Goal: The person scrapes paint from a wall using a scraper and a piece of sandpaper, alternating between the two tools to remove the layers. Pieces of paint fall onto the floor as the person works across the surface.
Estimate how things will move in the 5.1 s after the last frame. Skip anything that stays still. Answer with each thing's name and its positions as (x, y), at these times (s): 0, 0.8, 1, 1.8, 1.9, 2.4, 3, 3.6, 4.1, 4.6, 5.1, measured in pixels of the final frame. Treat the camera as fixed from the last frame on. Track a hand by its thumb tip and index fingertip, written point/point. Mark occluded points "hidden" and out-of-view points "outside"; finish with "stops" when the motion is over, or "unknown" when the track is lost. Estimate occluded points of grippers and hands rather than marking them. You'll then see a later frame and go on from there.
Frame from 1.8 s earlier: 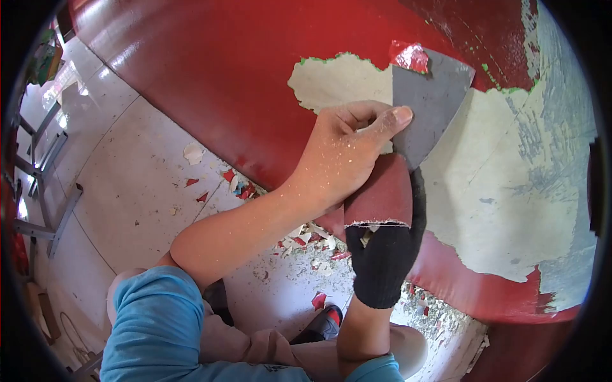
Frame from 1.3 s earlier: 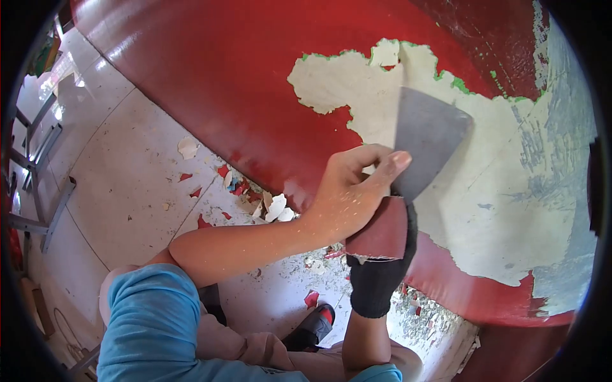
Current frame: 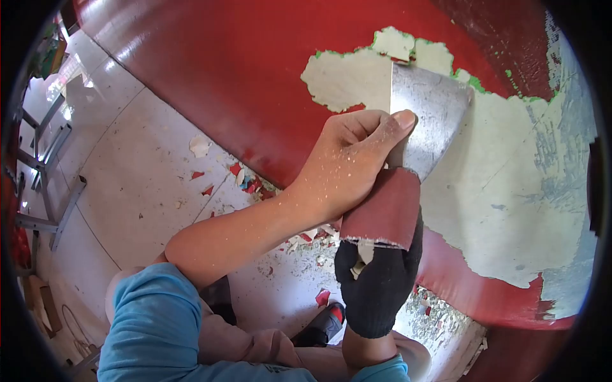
metal paint scraper: (419, 143) (414, 137) (436, 152) (463, 141) (447, 165) (456, 168) (482, 168) (447, 155) (476, 191) (478, 183) (474, 175)
reddish-brown piece of sandpaper: (382, 210) (379, 206) (396, 227) (416, 215) (400, 230) (414, 230) (445, 233) (424, 215) (440, 189) (435, 225) (432, 202)
left hand: (412, 112)/(400, 152) (395, 113)/(392, 151) (425, 126)/(410, 171) (457, 116)/(425, 159) (449, 135)/(416, 173) (466, 149)/(443, 170) (492, 141)/(475, 155) (448, 129)/(436, 150) (465, 107)/(448, 115) (467, 128)/(460, 156) (463, 136)/(442, 167)
right hand: (381, 229)/(389, 202) (385, 211)/(386, 186) (396, 229)/(397, 196) (377, 233)/(402, 198) (360, 229)/(402, 199) (363, 238)/(402, 212) (445, 247)/(453, 207) (438, 228)/(433, 184) (476, 250)/(469, 213) (471, 242)/(472, 204) (430, 228)/(456, 212)

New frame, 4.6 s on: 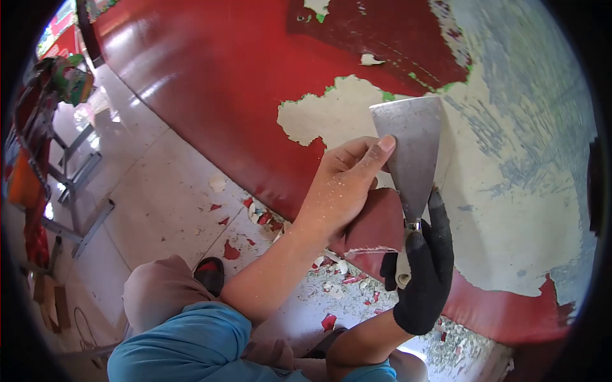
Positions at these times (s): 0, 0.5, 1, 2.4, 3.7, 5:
metal paint scraper: (413, 181) (415, 176) (404, 172) (399, 162) (412, 170) (416, 179)
reddish-brown piece of sandpaper: (374, 223) (353, 199) (359, 207) (363, 200) (369, 219) (382, 231)
left hand: (387, 135)/(394, 162) (388, 143)/(374, 173) (387, 133)/(371, 166) (386, 126)/(369, 156) (402, 148)/(382, 179) (413, 152)/(400, 187)
right hand: (414, 238)/(419, 204) (378, 230)/(415, 217) (387, 210)/(416, 193) (364, 225)/(377, 205) (357, 232)/(403, 210) (371, 234)/(396, 209)

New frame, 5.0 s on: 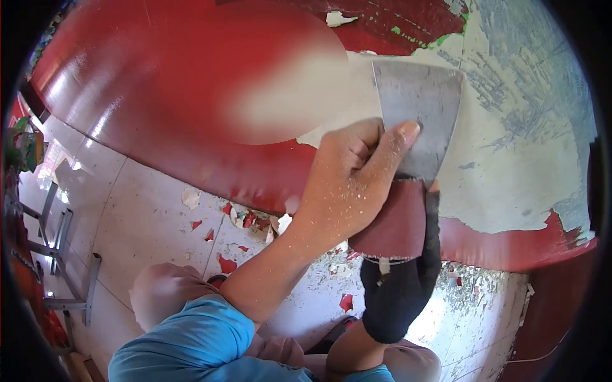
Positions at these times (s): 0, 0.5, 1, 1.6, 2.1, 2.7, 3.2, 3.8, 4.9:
metal paint scraper: (418, 153) (440, 139) (429, 153) (420, 156) (374, 145) (351, 126) (345, 126) (336, 124) (339, 153)
reddish-brown piece of sandpaper: (394, 223) (416, 213) (405, 225) (403, 227) (366, 214) (330, 197) (325, 198) (317, 192) (304, 202)
left hand: (411, 124)/(401, 167) (433, 103)/(432, 145) (420, 125)/(409, 169) (405, 125)/(406, 157) (349, 120)/(376, 139) (321, 94)/(350, 121) (317, 100)/(341, 118) (311, 92)/(330, 113) (297, 104)/(318, 128)
right hand: (382, 229)/(398, 188) (413, 234)/(426, 190) (412, 234)/(427, 189) (409, 239)/(417, 192) (372, 239)/(391, 182) (347, 223)/(367, 170) (328, 218)/(346, 169) (311, 207)/(336, 159) (339, 219)/(358, 169)

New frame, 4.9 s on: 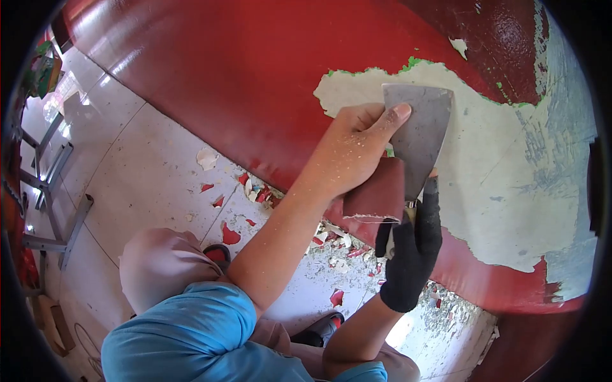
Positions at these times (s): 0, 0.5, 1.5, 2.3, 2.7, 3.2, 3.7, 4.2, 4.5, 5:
metal paint scraper: (417, 158) (410, 131) (419, 120) (406, 151) (412, 139) (422, 123) (422, 128) (429, 130) stops
reddish-brown piece of sandpaper: (375, 192) (380, 179) (382, 175) (356, 193) (368, 192) (378, 184) (374, 185) (387, 183) (387, 181) (392, 181)
left hand: (403, 103)/(401, 129) (400, 101)/(395, 123) (416, 94)/(399, 107) (409, 124)/(388, 149) (409, 106)/(397, 145) (415, 93)/(389, 127) (423, 93)/(401, 127) (428, 97)/(401, 129) (426, 94)/(400, 131) (433, 94)/(396, 125)
right hand: (399, 215)/(422, 176) (359, 205)/(368, 213) (361, 199)/(366, 187) (360, 199)/(403, 181) (362, 200)/(402, 179) (351, 201)/(387, 178) (361, 198)/(395, 172) (376, 196)/(397, 170) (376, 197)/(394, 170) (366, 192)/(403, 160)

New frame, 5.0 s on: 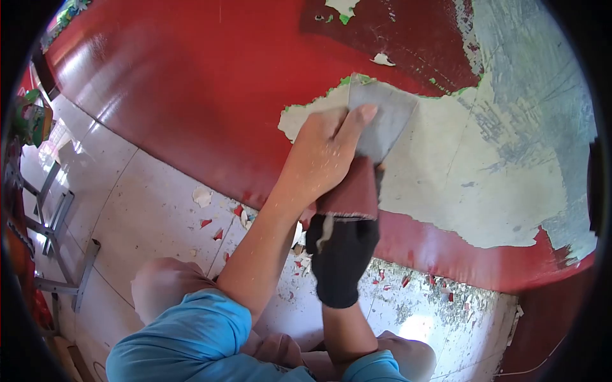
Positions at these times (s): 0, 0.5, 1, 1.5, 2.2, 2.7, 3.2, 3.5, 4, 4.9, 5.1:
metal paint scraper: (375, 138) (391, 140) (359, 171) (400, 179) (434, 174) (518, 117) (504, 73) (502, 76) (505, 57) (510, 46) (505, 34)
reddish-brown piece of sandpaper: (350, 191) (364, 195) (327, 185) (328, 205) (383, 234) (474, 200) (456, 165) (451, 161) (454, 126) (472, 122) (472, 109)
left hand: (371, 108)/(347, 142) (386, 108)/(358, 135) (319, 96)/(333, 127) (364, 128)/(358, 144) (429, 156)/(426, 181) (519, 94)/(517, 132) (497, 26)/(502, 70) (499, 27)/(502, 72) (492, 8)/(481, 57) outside/(500, 42) outside/(494, 32)
right hand: (329, 205)/(358, 171) (322, 220)/(341, 195) (364, 220)/(377, 180) (402, 232)/(410, 195) (419, 232)/(440, 189) (519, 183)/(529, 131) (484, 141)/(503, 99) (443, 175)/(480, 125) (464, 155)/(500, 86) (488, 151)/(506, 70) (488, 134)/(505, 59)

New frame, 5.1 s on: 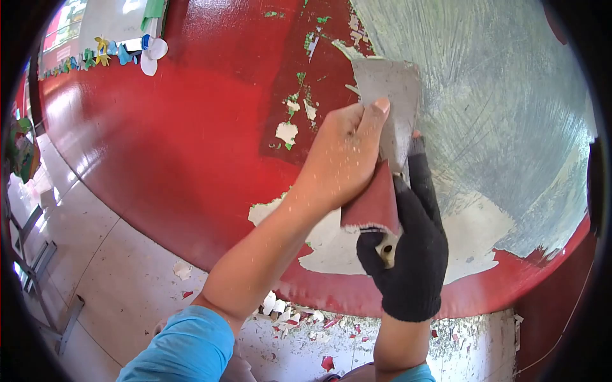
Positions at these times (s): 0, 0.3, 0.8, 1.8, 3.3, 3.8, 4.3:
metal paint scraper: (396, 141) (399, 128) (406, 145) (405, 150) (426, 179) (417, 193) (412, 205)
reddish-brown piece of sandpaper: (372, 202) (376, 199) (380, 201) (386, 197) (405, 239) (401, 241) (399, 258)
left hand: (391, 104)/(397, 133) (395, 101)/(397, 132) (390, 110)/(414, 143) (396, 107)/(407, 145) (412, 150)/(426, 180) (406, 161)/(418, 192) (408, 180)/(413, 207)
right hand: (380, 218)/(391, 165) (379, 215)/(392, 160) (412, 197)/(415, 175) (415, 201)/(417, 166) (430, 233)/(439, 197) (417, 246)/(423, 212) (414, 249)/(422, 221)

